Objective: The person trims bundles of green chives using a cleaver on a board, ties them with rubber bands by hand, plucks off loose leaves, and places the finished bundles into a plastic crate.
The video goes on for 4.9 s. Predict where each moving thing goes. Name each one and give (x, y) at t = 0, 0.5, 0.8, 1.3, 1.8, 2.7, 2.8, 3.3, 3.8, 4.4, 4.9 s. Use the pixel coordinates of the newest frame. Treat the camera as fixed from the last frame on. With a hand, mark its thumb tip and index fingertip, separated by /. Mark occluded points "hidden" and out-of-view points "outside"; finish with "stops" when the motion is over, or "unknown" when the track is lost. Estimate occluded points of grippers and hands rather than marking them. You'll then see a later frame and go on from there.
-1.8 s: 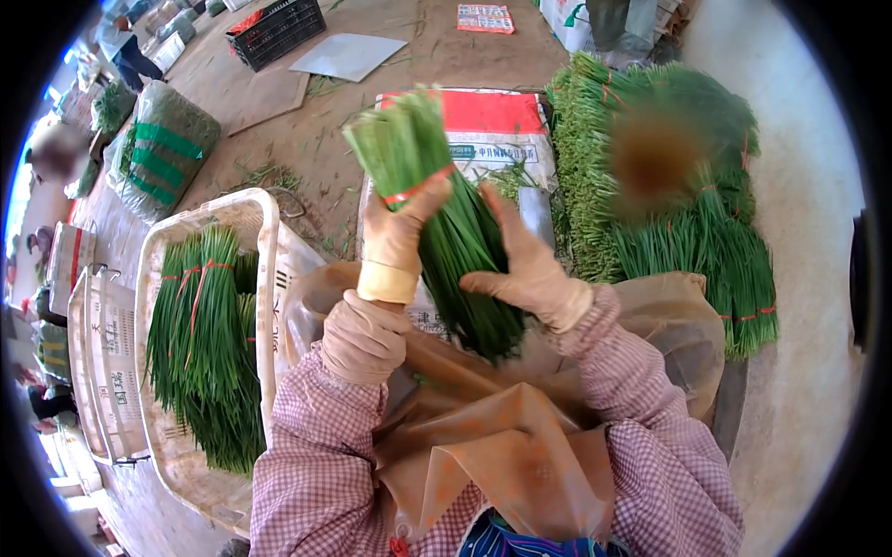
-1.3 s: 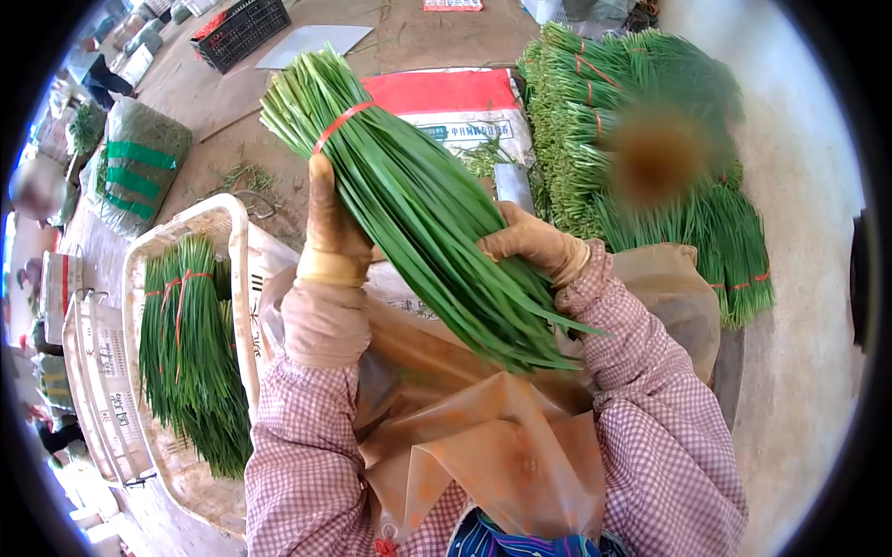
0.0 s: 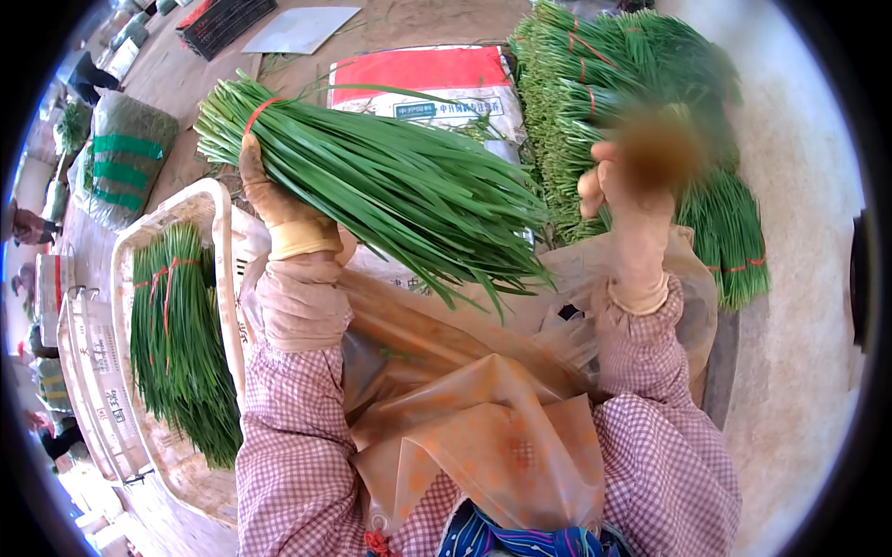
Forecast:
green chive bundle with red tie: (374, 184) (385, 151) (397, 172) (402, 195) (439, 130) (171, 320) (183, 314) (196, 327) (187, 299) stops
steel cleaver: (503, 152) (503, 152) (503, 152) (504, 179) stops
left hand: (246, 141)/(275, 110) (289, 97)/(319, 79) (408, 176)/(383, 138) (423, 219)/(401, 184) (458, 138)/(435, 112) (185, 282)/(167, 269) (213, 267)/(188, 262) (223, 260)/(183, 251) (229, 275)/(187, 266) (207, 283)/(184, 271) (382, 176)/(373, 133)
right hand: (603, 168)/(595, 165) (403, 157)/(457, 66) (377, 249)/(367, 221) (525, 207)/(526, 203) (433, 179)/(450, 136) (412, 289)/(411, 281) (420, 298)/(417, 289) (426, 296)/(420, 290) (426, 299)/(425, 291) (480, 305)/(476, 283) (671, 157)/(673, 149)

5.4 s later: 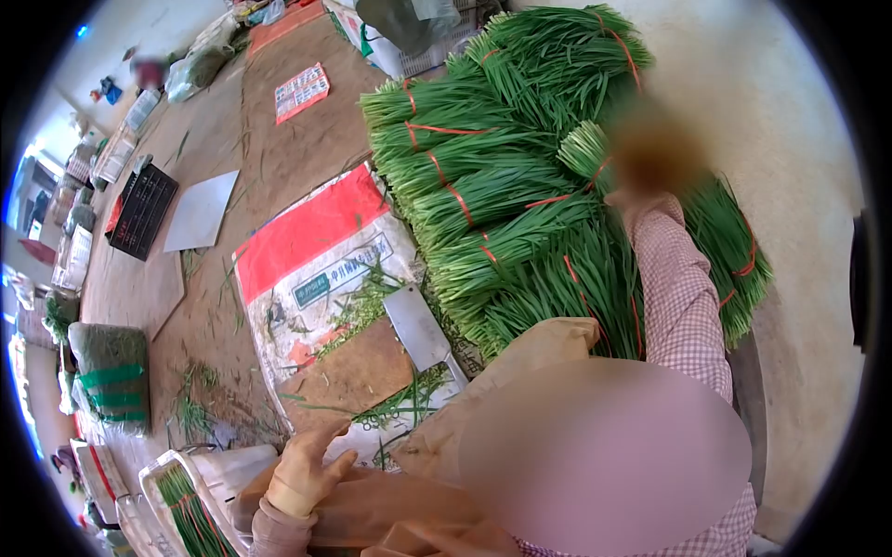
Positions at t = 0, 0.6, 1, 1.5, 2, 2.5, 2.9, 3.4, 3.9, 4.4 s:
green chive bundle with long-tailed red tie: (606, 167) (535, 256) (232, 511) (252, 498) (279, 427) (319, 411) stops
steel cleaver: (418, 330) (418, 330) (418, 330) (418, 330) (418, 330) (427, 324) (396, 315) (368, 338) (360, 371) (359, 369)
left hand: (354, 457)/(343, 423) (331, 499)/(290, 424) (180, 514)/(188, 433) (267, 520)/(229, 459) (317, 427)/(278, 383) (358, 412)/(317, 370) (360, 400)/(316, 361) (359, 405)/(315, 362) (369, 397)/(323, 367) (366, 393)/(330, 370)
right hand: (613, 203)/(624, 153) (558, 251)/(590, 92) (267, 530)/(217, 431) (310, 504)/(272, 462) (336, 462)/(335, 443) (456, 364)/(461, 335) (414, 358)/(421, 339) (386, 380)/(397, 374) (392, 399)/(401, 397) (390, 392)/(398, 389)

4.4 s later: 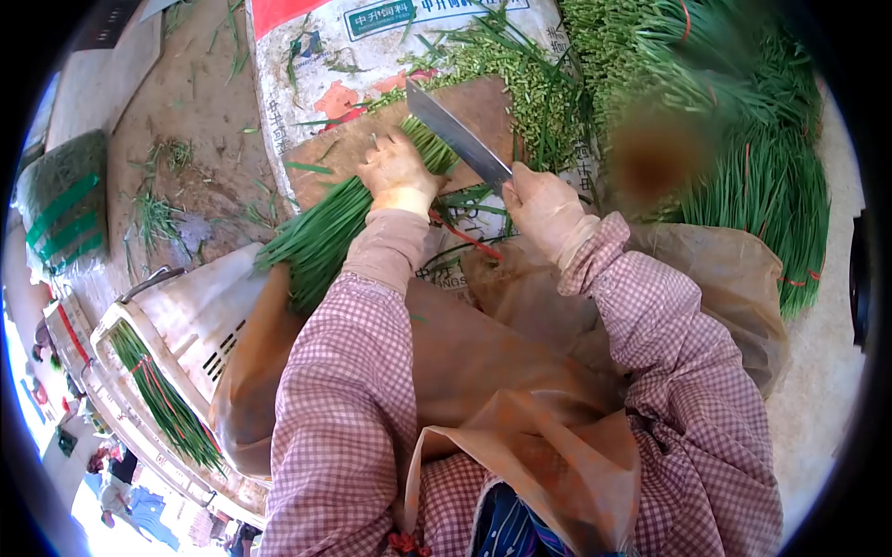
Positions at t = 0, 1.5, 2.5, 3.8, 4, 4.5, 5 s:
green chive bundle with long-tailed red tie: (355, 206) (359, 193) (417, 310) (445, 512) (430, 501) (422, 534) (425, 540)
steel cleaver: (459, 138) (426, 114) hidden outside stops
left hand: (441, 177)/(391, 132) (436, 180)/(383, 129) (470, 340)/(341, 202) (495, 536)/(375, 463) (486, 527)/(349, 446) (495, 541)/(334, 511) (504, 543)/(325, 521)
right hand: (506, 187)/(516, 185) (471, 164)/(475, 159) (610, 330)/(612, 279) unknown

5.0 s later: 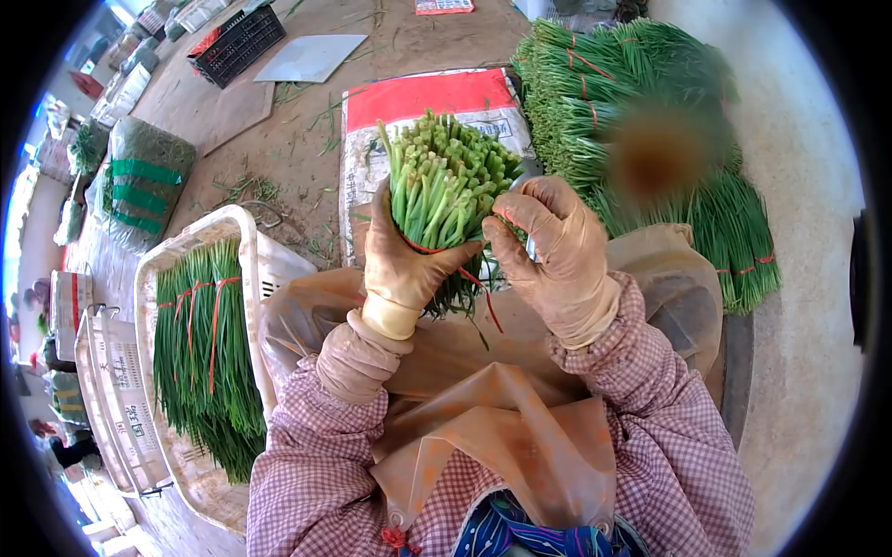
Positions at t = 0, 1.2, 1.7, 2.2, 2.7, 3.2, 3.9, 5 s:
green chive bundle with long-tailed red tie: (443, 212) (430, 216) (461, 240) (428, 222) (376, 217) (393, 221) (388, 220) (402, 211)
left hand: (485, 244)/(413, 171) (452, 211)/(414, 160) (418, 308)/(462, 216) (435, 246)/(418, 170) (293, 175)/(330, 149) (263, 182)/(293, 155) (262, 180)/(293, 154) (271, 177)/(296, 148)
right hand: (493, 226)/(510, 204) (444, 283)/(476, 175) (501, 288)/(461, 222) (527, 198)/(521, 174) (515, 294)/(507, 279) (588, 239)/(578, 244) (593, 198)/(581, 189) (501, 315)/(498, 290)

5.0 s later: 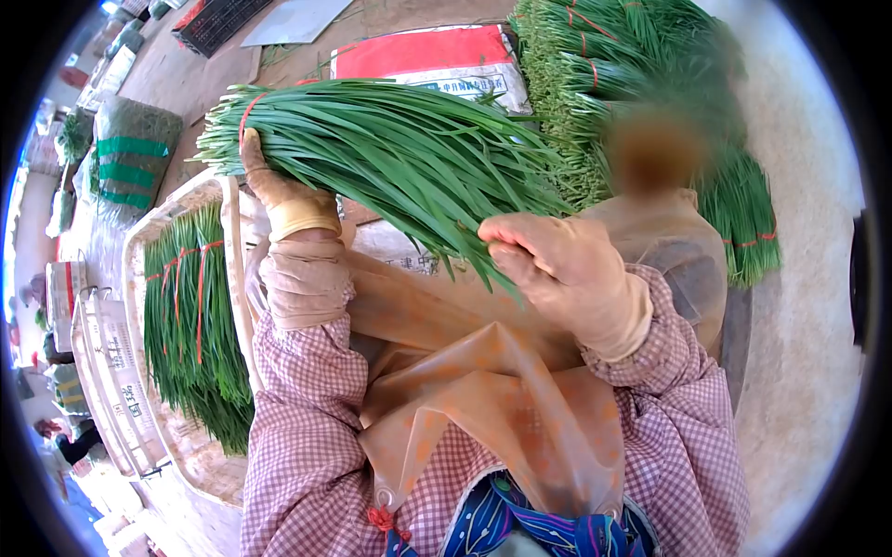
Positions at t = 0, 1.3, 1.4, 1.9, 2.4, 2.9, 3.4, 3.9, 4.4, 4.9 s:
green chive bundle with long-tailed red tie: (387, 160) (388, 166) (388, 165) (393, 155) (377, 151) (342, 136) (342, 322) (352, 289) (325, 301) (329, 307)
left hand: (247, 130)/(275, 101) (285, 124)/(297, 123) (285, 124)/(296, 124) (282, 124)/(303, 124) (275, 123)/(298, 126) (254, 129)/(284, 121) (355, 534)/(347, 458) (342, 323)/(289, 245) (304, 324)/(289, 264) (323, 337)/(296, 272)
right hand: (492, 266)/(488, 237) (491, 225)/(490, 215) (474, 202)/(475, 207) (510, 228)/(508, 219) (455, 265)/(457, 255) (433, 160)/(432, 87) (376, 274)/(330, 233) (485, 102)/(465, 80) (380, 336)/(364, 325) (332, 301)/(308, 272)

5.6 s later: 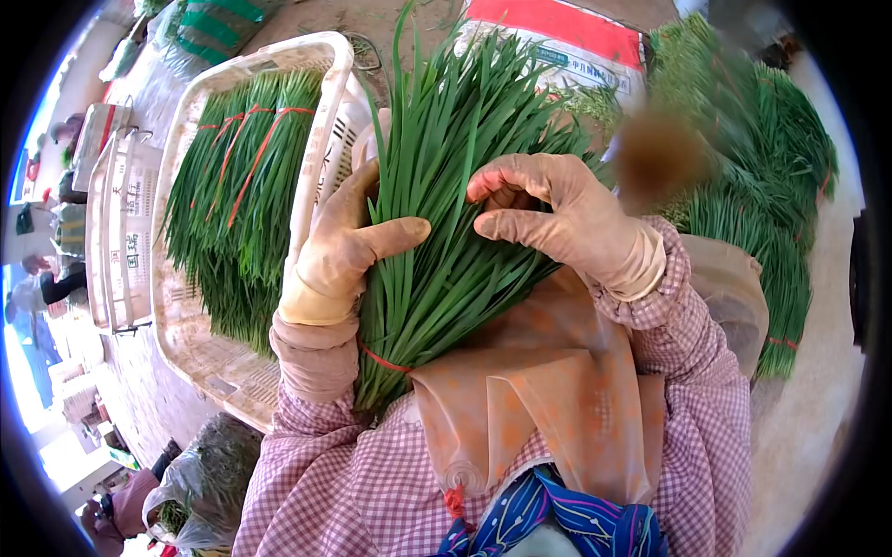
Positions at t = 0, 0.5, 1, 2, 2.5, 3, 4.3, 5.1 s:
green chive bundle with long-tailed red tie: (453, 216) (458, 213) (448, 226) (462, 222) (463, 220) (512, 208) (430, 212) (430, 222)
left hand: (424, 232)/(414, 153) (445, 259)/(416, 144) (430, 251)/(409, 156) (412, 242)/(385, 163) (414, 242)/(380, 157) (455, 251)/(378, 125) (438, 267)/(349, 132) (439, 256)/(339, 135)
right hand: (481, 225)/(474, 202) (462, 248)/(468, 233) (462, 314)/(477, 289) (696, 206)/(708, 176) (435, 294)/(439, 283) (443, 356)/(428, 313) (436, 315)/(430, 228) (495, 213)/(501, 224)

